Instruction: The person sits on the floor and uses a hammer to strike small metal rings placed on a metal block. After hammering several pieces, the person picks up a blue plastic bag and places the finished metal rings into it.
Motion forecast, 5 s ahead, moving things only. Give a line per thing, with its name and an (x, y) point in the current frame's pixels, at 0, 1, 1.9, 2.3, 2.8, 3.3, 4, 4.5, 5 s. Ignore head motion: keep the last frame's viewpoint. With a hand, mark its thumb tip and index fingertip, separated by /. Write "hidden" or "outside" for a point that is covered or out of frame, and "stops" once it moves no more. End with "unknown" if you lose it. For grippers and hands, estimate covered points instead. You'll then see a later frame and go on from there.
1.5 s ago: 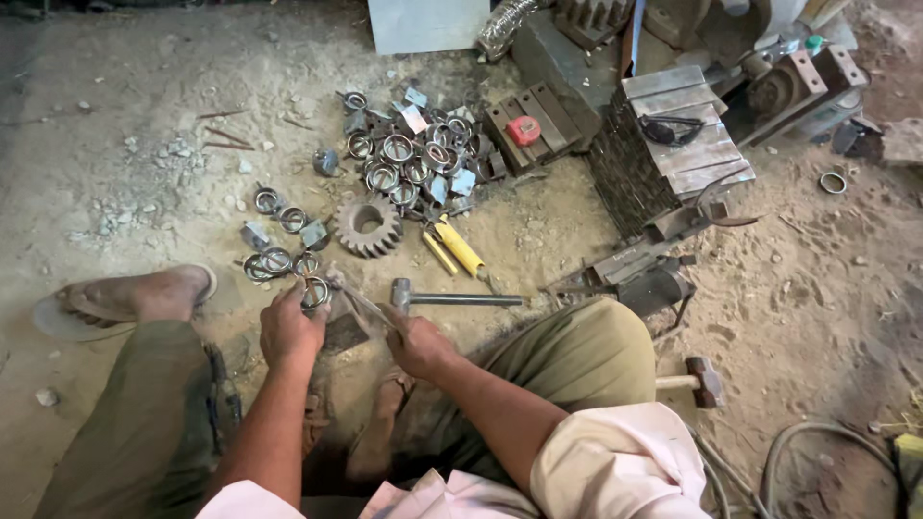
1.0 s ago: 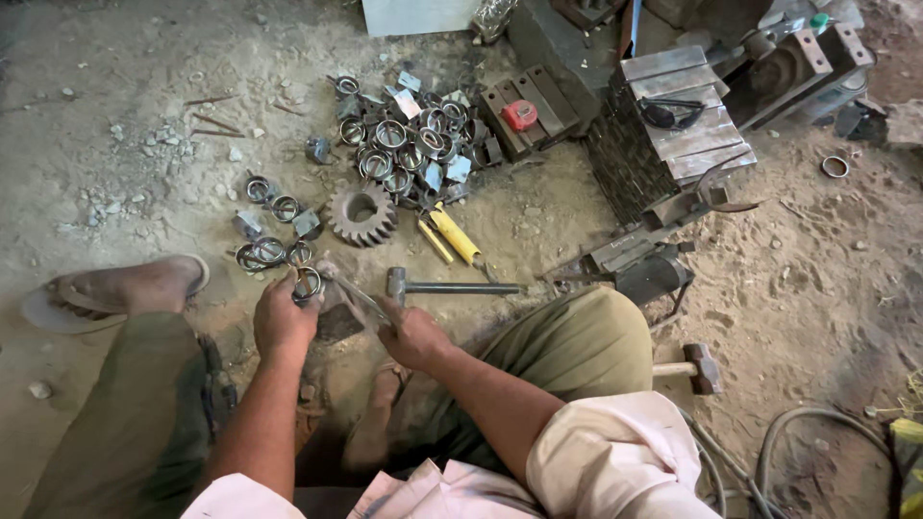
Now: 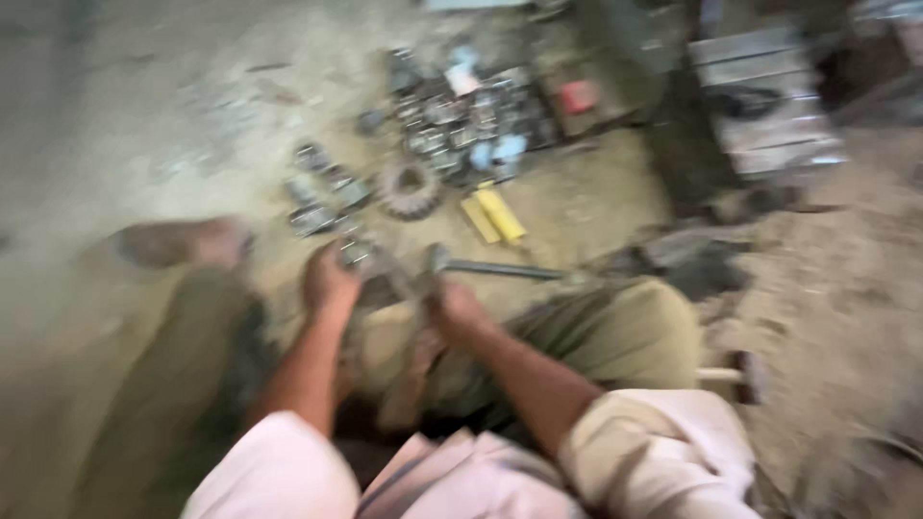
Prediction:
small metal-handled hammer: (395, 274) (405, 252) (406, 248) (409, 252) (401, 264) (412, 258) (426, 235) (391, 258) (402, 273)
metal ring with plate and pin: (352, 254) (364, 257) (367, 255) (371, 253) (373, 253) (367, 255) (367, 255) (366, 254) (352, 259)
left hand: (365, 262)/(342, 241) (367, 274)/(347, 241) (367, 269)/(344, 264) (357, 280)/(349, 240) (363, 272)/(348, 244) (369, 272)/(347, 258) (364, 274)/(345, 248) (362, 273)/(342, 245) (340, 274)/(320, 262)
right hand: (426, 305)/(434, 297) (430, 289)/(423, 256) (429, 289)/(423, 261) (431, 287)/(428, 259) (421, 294)/(415, 265) (436, 295)/(431, 269) (441, 279)/(442, 255) (416, 294)/(409, 265) (427, 302)/(422, 282)

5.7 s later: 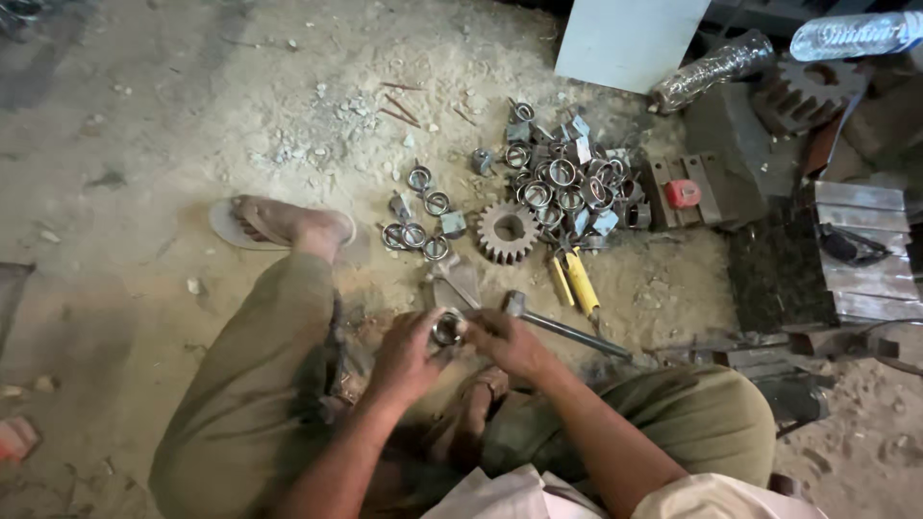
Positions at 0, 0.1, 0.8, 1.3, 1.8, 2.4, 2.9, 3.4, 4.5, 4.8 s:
small metal-handled hammer: (464, 296) (464, 296) (464, 296) hidden hidden (481, 295) (481, 304) (528, 293) (507, 295) (499, 307)
metal ring with plate and pin: (447, 330) (459, 330) (483, 131) stops
metal ring with plate and pin: (412, 235) (412, 235) (412, 235) (420, 233) (431, 259) (455, 352) (429, 332) (454, 288) stops
left hand: (453, 350)/(442, 308) (460, 350)/(448, 302) (452, 321)/(437, 288) (442, 312)/(437, 283) (435, 290)/(389, 259) (454, 332)/(464, 324) (445, 337)/(439, 323) (473, 305)/(454, 270) (464, 307)/(450, 274) (470, 305)/(454, 279)
right hand: (465, 332)/(468, 323) (458, 338)/(456, 333) (449, 238)/(454, 241) (401, 258)/(410, 248) (439, 262)/(443, 247) (494, 328)/(505, 306) (508, 335)/(503, 326) (532, 330)/(540, 336) (522, 333)/(525, 310) (518, 340)/(521, 321)

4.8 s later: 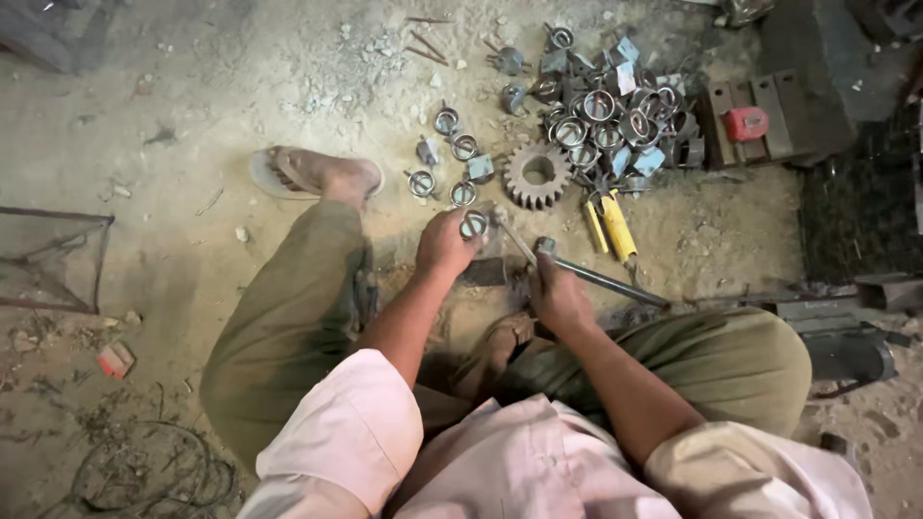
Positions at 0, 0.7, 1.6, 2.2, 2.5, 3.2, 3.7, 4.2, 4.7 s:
small metal-handled hammer: (518, 241) (545, 225) (518, 250) (503, 239) (488, 234) (488, 234) (488, 234) (488, 234) (524, 263)
metal ring with plate and pin: (473, 225) (472, 225) (470, 222) (452, 261) (485, 287) (504, 80) stops
metal ring with plate and pin: (480, 167) (480, 167) (480, 167) (480, 167) (480, 167) (480, 167) (467, 161) (464, 181) (463, 251)
left hand: (487, 239)/(471, 213) (479, 245)/(469, 199) (477, 239)/(468, 200) (455, 282)/(436, 239) (479, 295)/(463, 250) (458, 247)/(443, 212) (449, 243)/(440, 214) (447, 235)/(419, 192) (480, 265)/(460, 226)
right hand: (535, 274)/(538, 254) (551, 258)/(555, 239) (531, 275)/(534, 260) (520, 268)/(518, 248) (476, 275)/(477, 265) (475, 180)/(478, 179) (463, 166)/(458, 141) (465, 171)/(470, 149) (515, 237)/(516, 211)

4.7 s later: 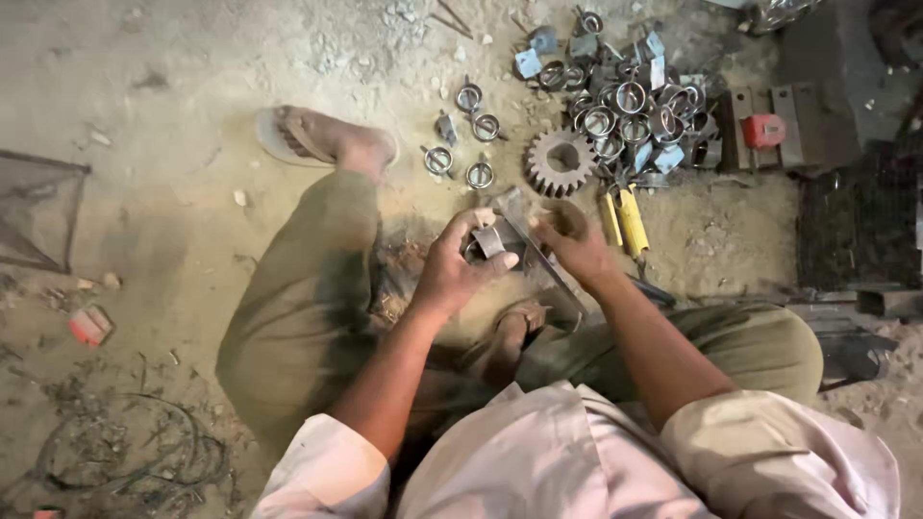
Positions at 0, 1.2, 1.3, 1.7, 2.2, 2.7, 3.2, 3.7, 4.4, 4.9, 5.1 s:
small metal-handled hammer: (542, 259) (574, 227) (548, 243) (548, 243) (583, 235) (556, 238) (573, 236) (607, 228) (558, 246) (621, 222) (598, 232)
metal ring with plate and pin: (487, 242) (505, 221) (499, 225) (501, 226) (501, 219) (497, 217) (500, 223) (495, 219) stops
left hand: (512, 258)/(493, 217) (514, 238)/(508, 202) (512, 239)/(508, 203) (512, 240)/(506, 203) (511, 236)/(511, 201) (514, 233)/(502, 207) (509, 238)/(507, 206) (508, 237)/(502, 196) stops
right hand: (539, 232)/(540, 206) (577, 272)/(587, 245) (563, 272)/(571, 248) (562, 273)/(568, 254) (585, 271)/(589, 257) (564, 272)/(573, 250) (572, 276)/(578, 264) (592, 266)/(593, 260) (562, 274)/(566, 267) (599, 264)/(600, 253) (579, 270)/(583, 265)

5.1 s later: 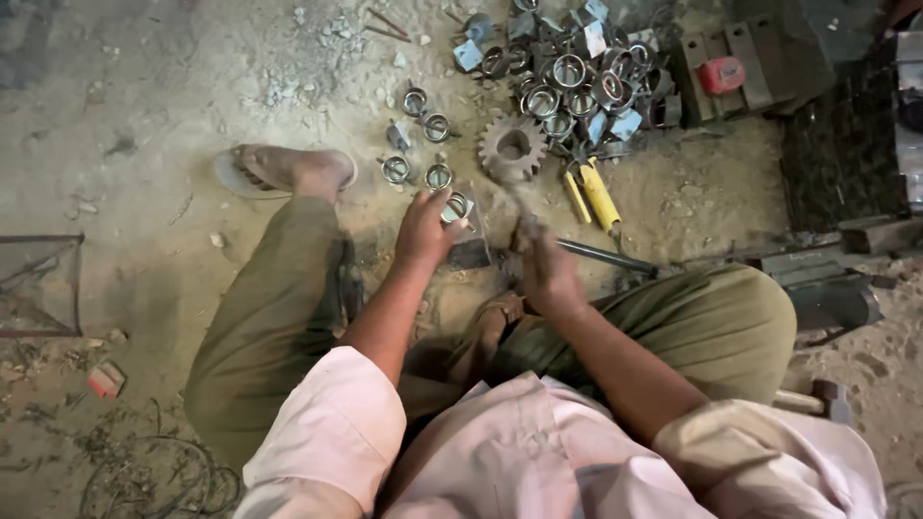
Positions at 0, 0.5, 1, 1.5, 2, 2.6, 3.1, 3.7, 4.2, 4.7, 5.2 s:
small metal-handled hammer: (522, 206) (493, 231) (487, 226) (436, 221) (436, 221) (446, 204) (447, 192) (500, 187) (495, 206) (491, 208) (504, 190)
metal ring with plate and pin: (456, 209) (453, 210) (423, 237) (474, 271) (467, 14) stops
metal ring with plate and pin: (398, 136) (398, 136) (398, 136) (398, 136) (398, 136) (398, 136) (391, 136) (449, 201) stops
left hand: (463, 225)/(448, 191) (461, 227)/(445, 193) (432, 252)/(407, 217) (456, 287)/(444, 240) (435, 254)/(415, 222) (411, 188)/(393, 174) (395, 140)/(395, 144) (461, 210)/(452, 188) (454, 224)/(447, 190) stops
right hand: (526, 247)/(530, 241) (515, 264)/(521, 249) (510, 254)/(513, 241) (464, 275)/(464, 273) (467, 214)/(469, 193) (481, 270)/(487, 236) (488, 258)/(489, 237) (515, 231)/(523, 234) (512, 249)/(518, 216) (513, 246)/(513, 219) (516, 232)/(517, 213)

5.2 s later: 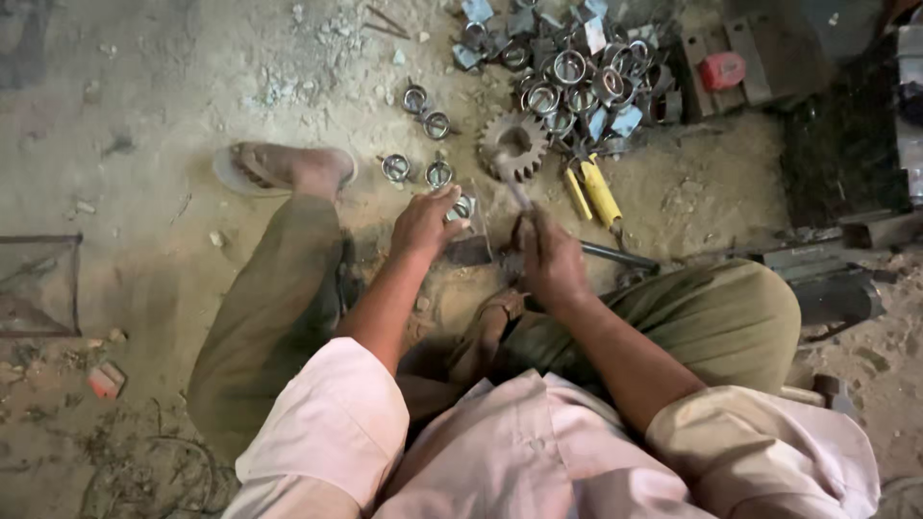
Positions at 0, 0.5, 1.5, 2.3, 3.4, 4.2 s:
small metal-handled hammer: (518, 193) (525, 203) (515, 221) (499, 223) (514, 205) (507, 223)
metal ring with plate and pin: (460, 208) (453, 216) (462, 213) (456, 214) (452, 209) (460, 262)
left hand: (461, 232)/(455, 198) (461, 211)/(436, 204) (468, 228)/(449, 197) (465, 222)/(449, 193) (464, 222)/(438, 197) (460, 283)/(441, 242)
right hand: (528, 235)/(529, 215) (533, 238)/(534, 216) (523, 249)/(527, 219) (514, 252)/(516, 227) (522, 245)/(526, 225) (520, 243)/(535, 231)

